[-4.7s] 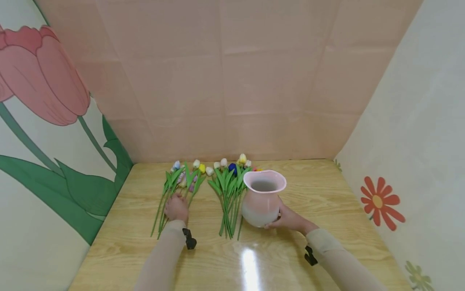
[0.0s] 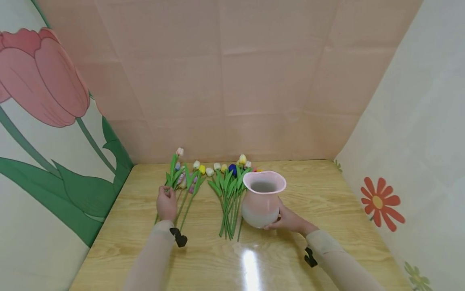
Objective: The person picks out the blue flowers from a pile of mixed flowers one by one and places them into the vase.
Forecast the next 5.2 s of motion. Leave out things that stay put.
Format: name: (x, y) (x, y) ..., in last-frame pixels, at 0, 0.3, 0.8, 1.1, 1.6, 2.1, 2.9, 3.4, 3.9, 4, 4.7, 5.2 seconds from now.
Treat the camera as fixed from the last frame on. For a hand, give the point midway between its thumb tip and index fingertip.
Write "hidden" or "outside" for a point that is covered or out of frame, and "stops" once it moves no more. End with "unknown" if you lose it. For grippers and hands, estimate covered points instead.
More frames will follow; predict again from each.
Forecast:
pale pink tulip: (171, 178) (175, 178) (181, 181) (180, 182) stops
white tulip: (238, 188) (238, 188) (238, 188) (238, 188) (238, 188) (238, 188) (238, 188) (238, 188) (239, 188) (239, 188) (235, 185) (235, 174)
left hand: (184, 188) (187, 189) (191, 192) (191, 194) (190, 197) (195, 190) (242, 204) (250, 212) (250, 212) (250, 213) (245, 199) (240, 193)

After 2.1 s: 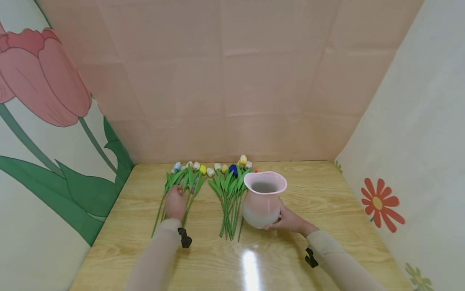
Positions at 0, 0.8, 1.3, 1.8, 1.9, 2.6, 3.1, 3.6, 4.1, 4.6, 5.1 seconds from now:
white tulip: (239, 188) (239, 188) (239, 188) (239, 188) (239, 188) (236, 186) (235, 175) (190, 166) (173, 177) (175, 184) (175, 184)
left hand: (196, 190) (243, 204) (251, 213) (251, 213) (251, 213) (246, 200) (241, 193) (198, 184) (183, 189) (186, 197) (185, 203)

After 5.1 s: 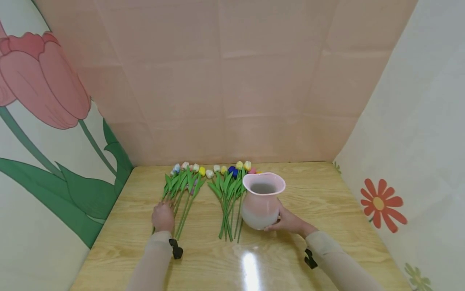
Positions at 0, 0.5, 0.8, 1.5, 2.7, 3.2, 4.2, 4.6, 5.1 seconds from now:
pale yellow tulip: (234, 188) (234, 188) (234, 188) (234, 188) (233, 188) (232, 187) (222, 165) (208, 162) (196, 170)
left hand: (184, 205) (190, 195) (207, 188) (246, 203) (245, 205) (242, 196) (229, 186) (217, 184) (205, 184)

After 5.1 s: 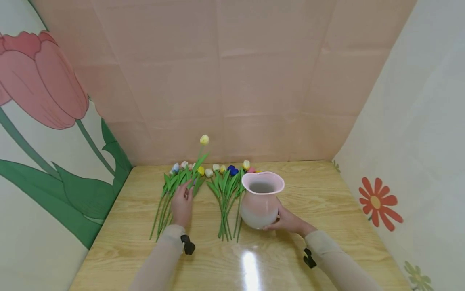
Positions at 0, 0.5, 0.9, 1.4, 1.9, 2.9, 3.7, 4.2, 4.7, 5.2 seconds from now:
pale yellow tulip: (195, 170) (187, 180) stops
white and yellow tulip: (238, 188) (238, 188) (238, 188) (238, 188) (238, 188) (238, 188) (239, 188) (233, 186) (233, 166) (217, 159)
left hand: (204, 184) (199, 191) (196, 196) (197, 199) (205, 192) (249, 208) (249, 208) (239, 198) (237, 188) (220, 178)

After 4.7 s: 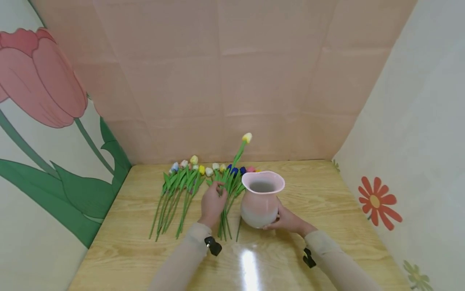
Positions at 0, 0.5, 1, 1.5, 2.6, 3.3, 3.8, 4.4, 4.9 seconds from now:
white and yellow tulip: (232, 166) (217, 159) (187, 159) (180, 174) (180, 180) stops
left hand: (237, 187) (220, 177) (199, 178) (191, 189) (193, 199) (220, 188) (247, 209) (251, 221) (249, 226)

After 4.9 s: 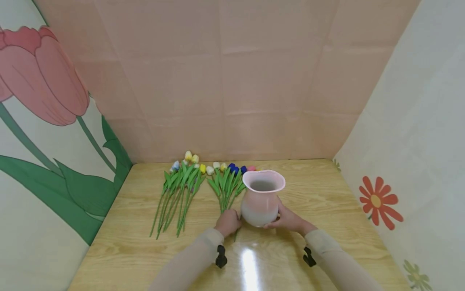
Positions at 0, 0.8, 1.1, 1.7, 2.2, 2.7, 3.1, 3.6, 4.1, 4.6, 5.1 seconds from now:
orange-red tulip: (243, 196) (239, 189) (238, 171) (200, 153) (177, 168) (171, 180) stops
left hand: (249, 225) (244, 199) (240, 188) (209, 174) (187, 183) (184, 196) (186, 201) (196, 191) (224, 195) (233, 208) (230, 202)

